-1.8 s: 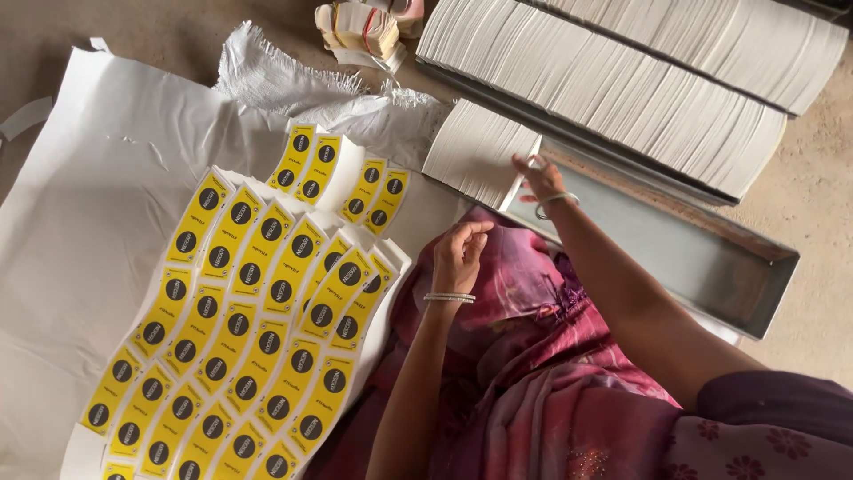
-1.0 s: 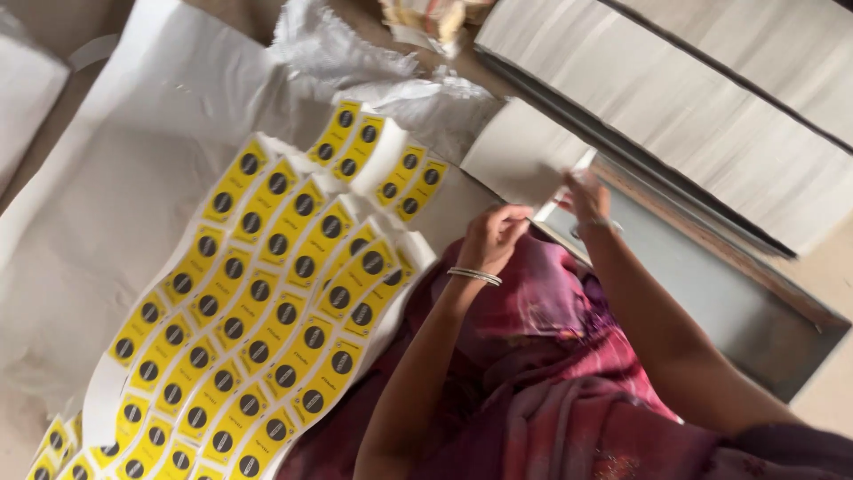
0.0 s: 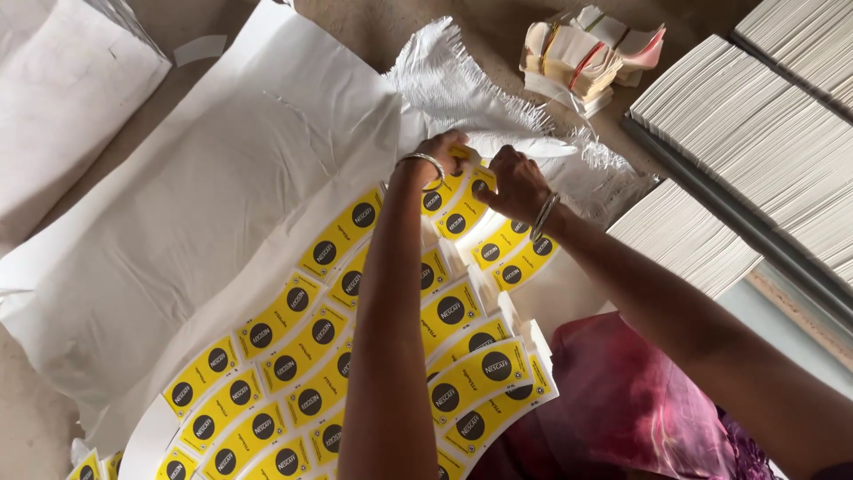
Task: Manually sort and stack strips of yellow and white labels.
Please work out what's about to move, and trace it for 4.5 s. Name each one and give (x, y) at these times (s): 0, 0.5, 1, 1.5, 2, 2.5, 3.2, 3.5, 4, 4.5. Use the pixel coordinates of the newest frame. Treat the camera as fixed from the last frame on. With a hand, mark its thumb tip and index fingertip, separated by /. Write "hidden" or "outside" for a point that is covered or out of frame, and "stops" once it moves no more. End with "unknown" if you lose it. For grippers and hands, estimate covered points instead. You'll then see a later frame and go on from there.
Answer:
stack of yellow and white labels: (456, 196) (449, 190) (461, 178) (489, 185) (673, 239) outside outside outside outside outside
left hand: (460, 165)/(463, 137) (462, 156)/(459, 140) (476, 153)/(463, 130) (503, 167)/(492, 146) (610, 167)/(598, 168) (516, 360)/(488, 311) outside outside/(409, 449) outside outside
right hand: (478, 195)/(494, 173) (469, 194)/(480, 175) (476, 199)/(478, 176) (495, 219)/(502, 202) (664, 178)/(662, 143) (591, 377)/(607, 337) outside outside outside outside

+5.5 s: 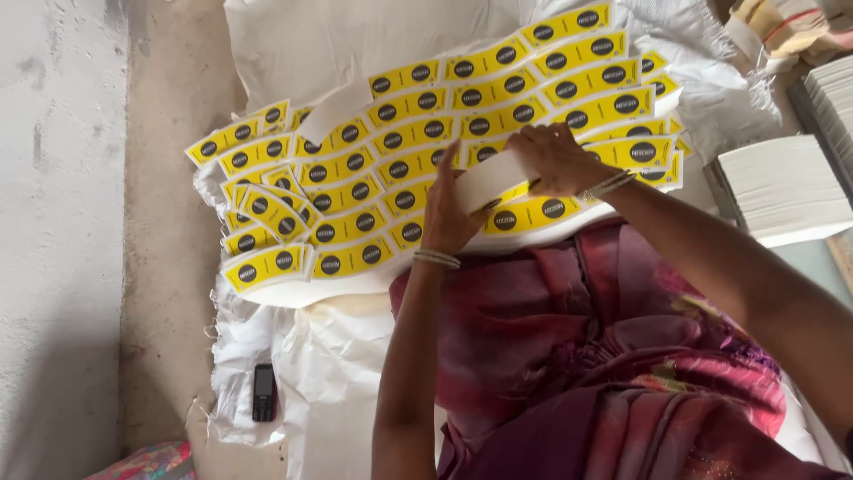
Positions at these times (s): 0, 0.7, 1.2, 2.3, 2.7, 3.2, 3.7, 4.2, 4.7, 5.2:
stack of yellow and white labels: (496, 180) (509, 175) (847, 250) (807, 263) (811, 261) (791, 260) hidden hidden hidden hidden
stack of yellow and white labels: hidden hidden (665, 85) (665, 85) (665, 85) (665, 85) (665, 85) (629, 112) stops
left hand: (497, 210)/(456, 142) (511, 204)/(473, 146) (695, 211)/(674, 116) (711, 247)/(721, 207) (703, 245)/(711, 204) (709, 244)/(716, 201) (702, 202)/(726, 189) (650, 68)/(650, 65) (658, 96)/(636, 89) (641, 111)/(627, 93)
right hand: (532, 197)/(509, 150) (555, 193)/(543, 145) (805, 257)/(848, 262) (725, 257)/(836, 261) (733, 256)/(818, 241) (774, 249)/(810, 244) (827, 228)/outside (638, 127)/(654, 121) (647, 117)/(651, 120) (640, 121)/(651, 115)

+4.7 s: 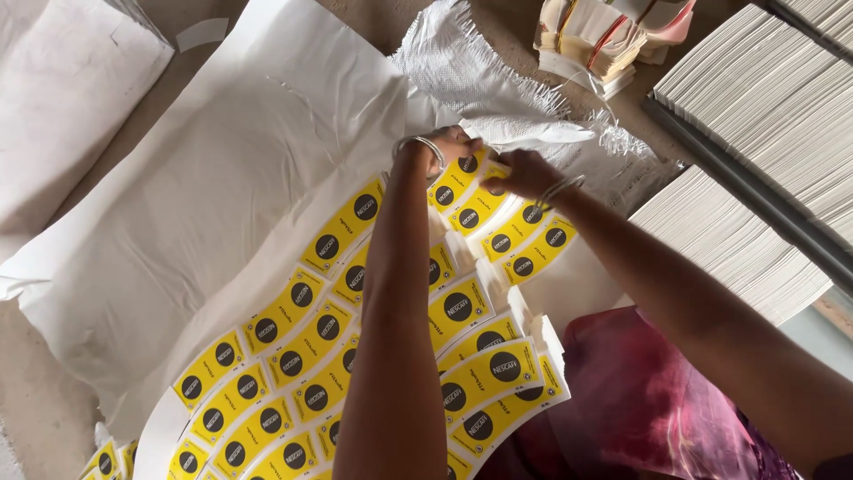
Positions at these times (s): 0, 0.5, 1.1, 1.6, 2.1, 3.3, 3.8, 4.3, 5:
stack of yellow and white labels: (465, 191) (468, 191) (511, 201) (619, 259) outside outside outside outside outside
left hand: (484, 150)/(463, 142) (482, 158)/(460, 138) (525, 189)/(517, 155) (624, 247)/(609, 229) outside/(558, 459) outside outside outside outside
right hand: (485, 184)/(493, 176) (474, 214)/(483, 196) (514, 240)/(522, 220) (653, 262)/(654, 205) outside outside outside outside outside

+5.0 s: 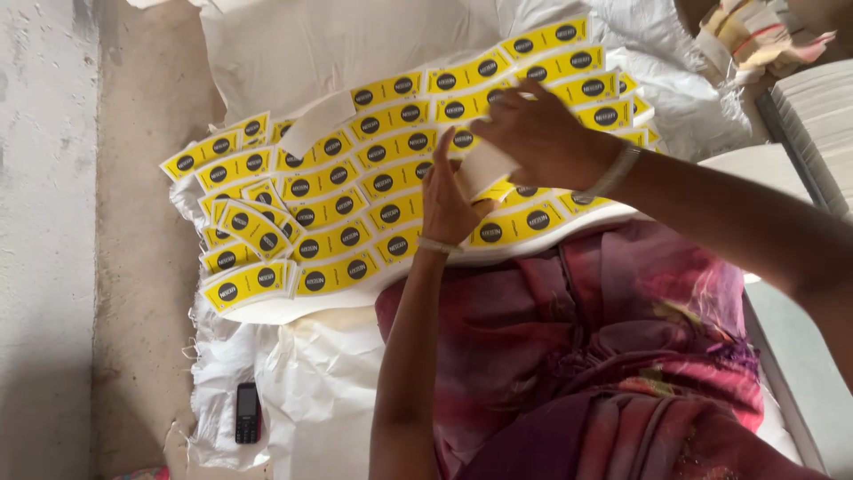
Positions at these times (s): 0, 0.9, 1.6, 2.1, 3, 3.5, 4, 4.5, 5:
stack of yellow and white labels: (485, 167) (486, 165) (489, 171) (495, 177) (844, 337) (770, 315) (795, 297) (805, 304) (788, 292)
left hand: (500, 203)/(452, 130) (464, 193)/(408, 139) (490, 206)/(441, 139) (497, 212)/(449, 132) (715, 260)/(721, 163) (691, 263)/(697, 202) (697, 256)/(698, 199) (682, 253)/(687, 203) (703, 259)/(710, 210)
right hand: (518, 183)/(475, 132) (524, 184)/(505, 134) (521, 189)/(498, 138) (529, 200)/(501, 143) (809, 328)/outside (795, 309)/(800, 343) (720, 290)/(815, 297) (725, 286)/(825, 294) (721, 279)/(820, 282)

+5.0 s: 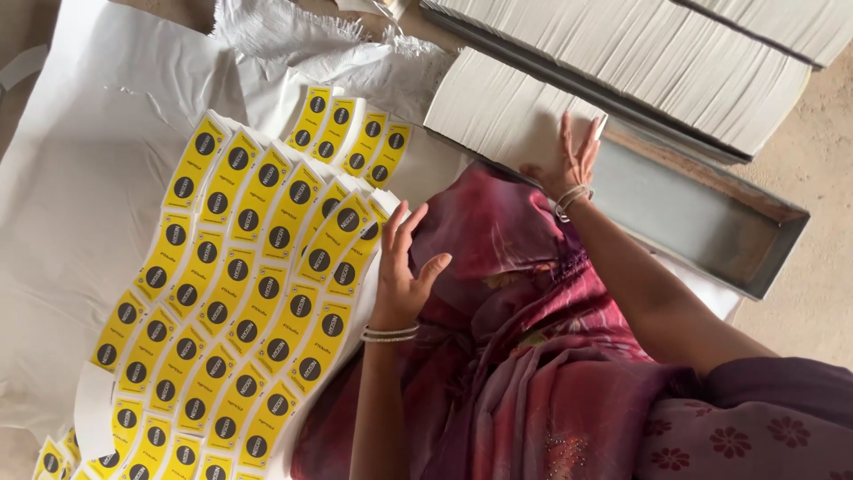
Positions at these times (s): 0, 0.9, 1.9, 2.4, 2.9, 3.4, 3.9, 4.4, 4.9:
stack of yellow and white labels: (324, 127) (324, 127) (262, 124) (249, 68) (326, 253) (338, 405) (351, 432) (359, 470) (371, 441)
left hand: (447, 252)/(418, 207) (189, 172)/(180, 157) (234, 140)/(241, 145) (270, 82)/(273, 69) (324, 248)/(309, 235) (313, 377)/(313, 340) (313, 415)/(316, 364) (299, 423)/(303, 376) (316, 408)/(322, 365)
right hand: (522, 169)/(578, 110) (357, 130)/(356, 115) (268, 114)/(248, 101) (290, 53)/(276, 19) (368, 234)/(362, 209) (379, 376)/(352, 331) (369, 398)/(329, 359) (370, 428)/(331, 393) (390, 401)/(359, 365)

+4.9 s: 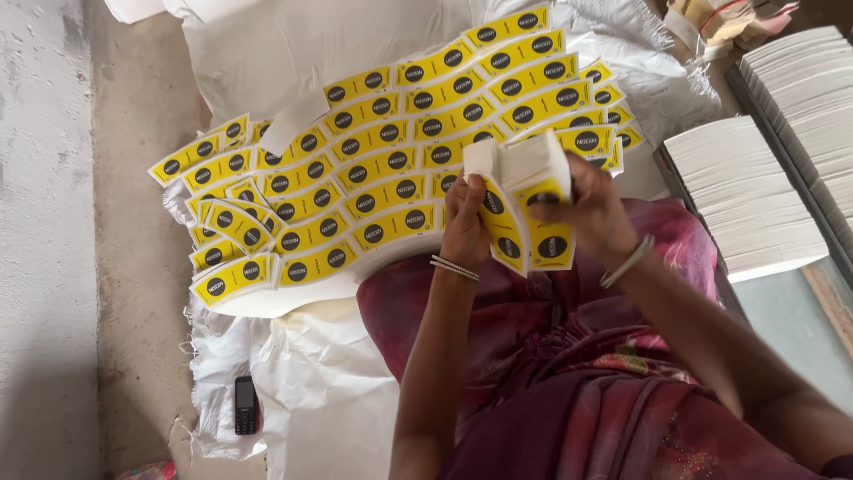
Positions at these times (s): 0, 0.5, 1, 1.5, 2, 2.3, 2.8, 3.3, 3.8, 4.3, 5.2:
stack of yellow and white labels: (522, 203) (517, 175) (506, 218) (498, 217) (469, 208) (425, 175) (438, 186) (444, 169) (452, 177) (443, 177) (437, 170)
left hand: (476, 176)/(495, 163) (504, 174)/(484, 166) (444, 179)/(468, 169) (401, 176)/(406, 159) (419, 185)/(435, 167) (341, 205)/(371, 176) (420, 188)/(399, 157) (466, 195)/(393, 129) (456, 199)/(403, 138) (426, 204)/(361, 161) (460, 198)/(399, 143)
right hand: (531, 209)/(537, 170) (515, 183)/(534, 163) (514, 208)/(512, 173) (497, 219)/(492, 172) (442, 203)/(440, 144) (440, 208)/(425, 152) (475, 206)/(432, 148) (469, 177)/(424, 136) (484, 195)/(470, 148) (481, 188)/(456, 146) (460, 175)/(432, 146)

